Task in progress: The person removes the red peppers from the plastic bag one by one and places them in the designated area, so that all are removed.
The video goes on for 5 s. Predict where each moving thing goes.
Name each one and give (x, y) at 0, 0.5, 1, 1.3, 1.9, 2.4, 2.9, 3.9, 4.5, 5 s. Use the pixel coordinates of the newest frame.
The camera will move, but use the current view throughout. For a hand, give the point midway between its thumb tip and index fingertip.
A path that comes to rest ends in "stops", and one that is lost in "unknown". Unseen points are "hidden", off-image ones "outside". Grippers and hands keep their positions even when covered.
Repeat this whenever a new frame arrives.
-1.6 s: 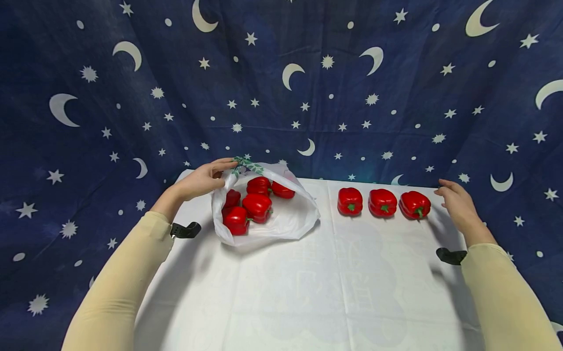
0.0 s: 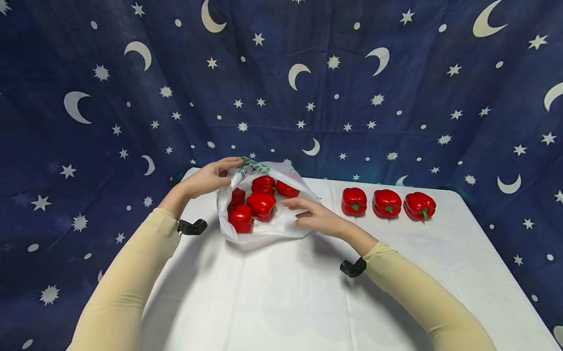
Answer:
red bell pepper: (261, 205) (261, 205) (261, 206) (261, 206) (263, 206) (272, 211) (272, 212) (273, 216) (285, 216) (320, 207)
right hand: (289, 213) (277, 209) (271, 201) (267, 200) (268, 202) (273, 203) (270, 205) (272, 210) (287, 210) (324, 201)

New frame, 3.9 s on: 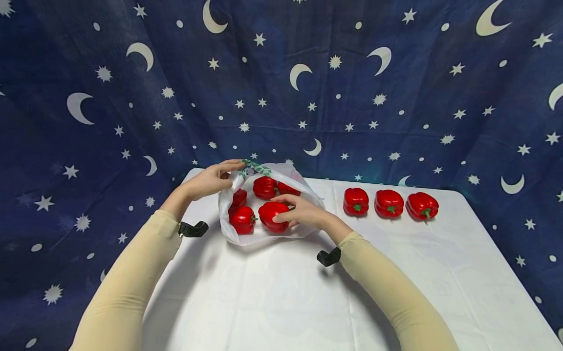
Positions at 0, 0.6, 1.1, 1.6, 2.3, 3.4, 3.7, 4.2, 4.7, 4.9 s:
red bell pepper: (274, 216) (286, 216) (321, 207) (361, 198) (406, 196) (455, 198) (465, 204) (462, 211) (455, 211) (455, 211)
right hand: (274, 210) (288, 210) (326, 201) (370, 193) (413, 190) (460, 190) (474, 194) (472, 201) stops

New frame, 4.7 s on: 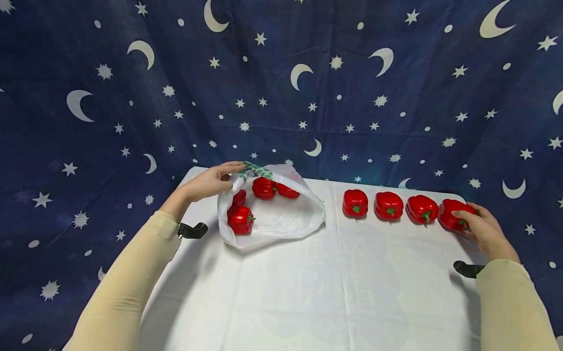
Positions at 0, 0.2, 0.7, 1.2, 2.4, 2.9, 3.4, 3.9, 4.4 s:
right hand: (468, 206) (470, 207) (477, 209) (486, 196) (376, 187) (326, 206) (285, 221) (262, 220) (253, 215)

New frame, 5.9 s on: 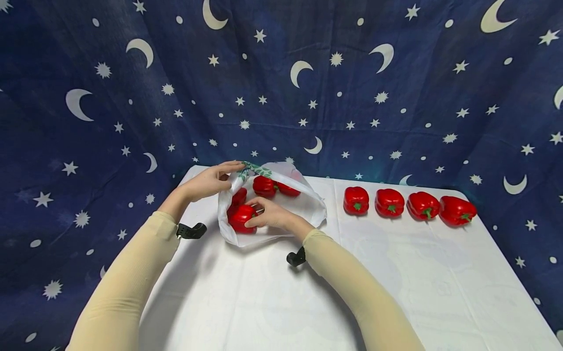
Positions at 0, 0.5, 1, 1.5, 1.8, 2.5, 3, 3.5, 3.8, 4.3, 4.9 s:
red bell pepper: (242, 218) (249, 220) (252, 220) (253, 224) (255, 221) (265, 217) (282, 218) (310, 218) (327, 221) (343, 228) (356, 232)
right hand: (246, 215) (253, 214) (249, 216) (253, 220) (256, 217) (267, 214) (286, 216) (315, 217) (333, 220) (348, 226) (360, 229)

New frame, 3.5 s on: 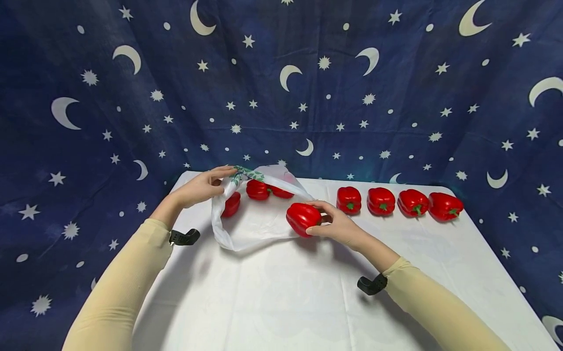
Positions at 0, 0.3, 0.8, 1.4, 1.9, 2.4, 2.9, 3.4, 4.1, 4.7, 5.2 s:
red bell pepper: (304, 219) (321, 222) (337, 227) (349, 231) (356, 232) stops
right hand: (308, 218) (327, 220) (341, 226) (353, 228) (359, 229) (361, 228) (362, 228) (371, 226) (369, 213) (338, 217) (299, 221)

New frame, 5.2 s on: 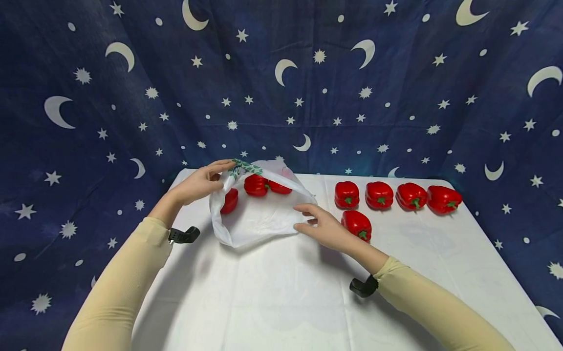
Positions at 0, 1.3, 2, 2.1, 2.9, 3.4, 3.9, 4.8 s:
red bell pepper: (229, 202) (229, 202) (227, 200) (228, 200) (247, 215) (248, 216) (248, 216) (255, 215)
right hand: (296, 217) (235, 198) (224, 197) (225, 199) (251, 211) (246, 206) (244, 212) (252, 210)

